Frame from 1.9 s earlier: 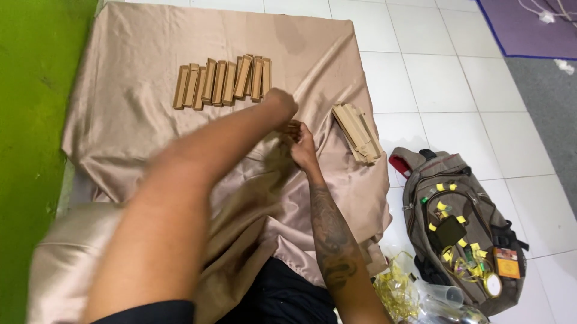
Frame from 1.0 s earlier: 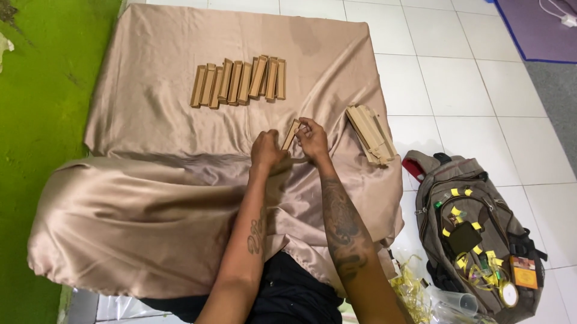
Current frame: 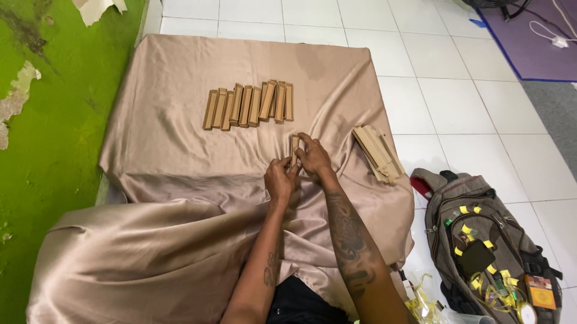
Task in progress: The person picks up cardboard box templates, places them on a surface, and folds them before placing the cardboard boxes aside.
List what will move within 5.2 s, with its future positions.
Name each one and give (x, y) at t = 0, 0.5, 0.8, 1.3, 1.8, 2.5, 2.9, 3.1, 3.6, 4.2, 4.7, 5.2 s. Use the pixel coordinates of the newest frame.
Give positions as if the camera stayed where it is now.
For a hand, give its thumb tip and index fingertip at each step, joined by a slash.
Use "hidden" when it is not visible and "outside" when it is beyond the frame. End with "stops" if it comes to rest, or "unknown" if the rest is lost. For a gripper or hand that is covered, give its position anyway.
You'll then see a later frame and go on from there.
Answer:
narrow brown cardboard box: (294, 152) (294, 156) (295, 155) (294, 147) (295, 144) (296, 143) (294, 143) (295, 143) (295, 142) (295, 142) (291, 141) (288, 140)
left hand: (299, 168)/(292, 162) (289, 166)/(290, 152) (288, 176)/(296, 157) (293, 169)/(297, 156) (290, 167)/(296, 161) (292, 165)/(295, 158) (287, 165)/(295, 157) (288, 166)/(295, 157) (290, 164)/(295, 160) stops
right hand: (294, 152)/(296, 135) (301, 162)/(296, 151) (300, 173)/(295, 157) (298, 170)/(295, 153) (299, 166)/(295, 157) (298, 166)/(295, 155) (301, 165)/(295, 157) (300, 165)/(295, 156) (300, 166)/(295, 159) (297, 164)/(296, 157) (297, 158)/(298, 153) (296, 160)/(296, 157)

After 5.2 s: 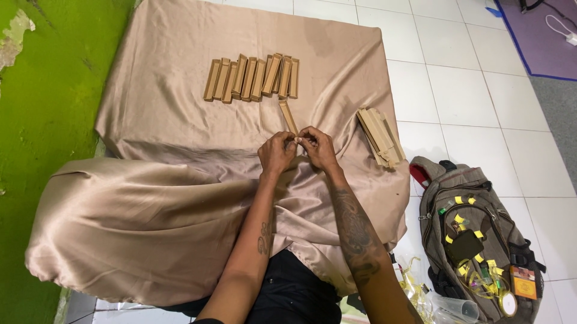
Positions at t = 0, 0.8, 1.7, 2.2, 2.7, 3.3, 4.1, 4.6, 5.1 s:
narrow brown cardboard box: (289, 119) (289, 118) (297, 133) (297, 135) (296, 134) (295, 134) (295, 134) (292, 133) (310, 125)
left hand: (293, 145)/(294, 138) (291, 143)/(296, 138) (279, 140)/(280, 137) (278, 142)/(279, 139) (274, 141)/(278, 136) (273, 140)/(278, 135) (273, 139)/(278, 134) (271, 136)/(274, 126) (304, 150)/(288, 132)
right hand: (296, 140)/(296, 137) (294, 151)/(297, 144) (314, 140)/(312, 134) (317, 138)/(316, 137) (320, 138)/(314, 135) (318, 140)/(313, 138) (316, 140)/(312, 137) (317, 144)/(313, 143) (320, 149)/(320, 144)

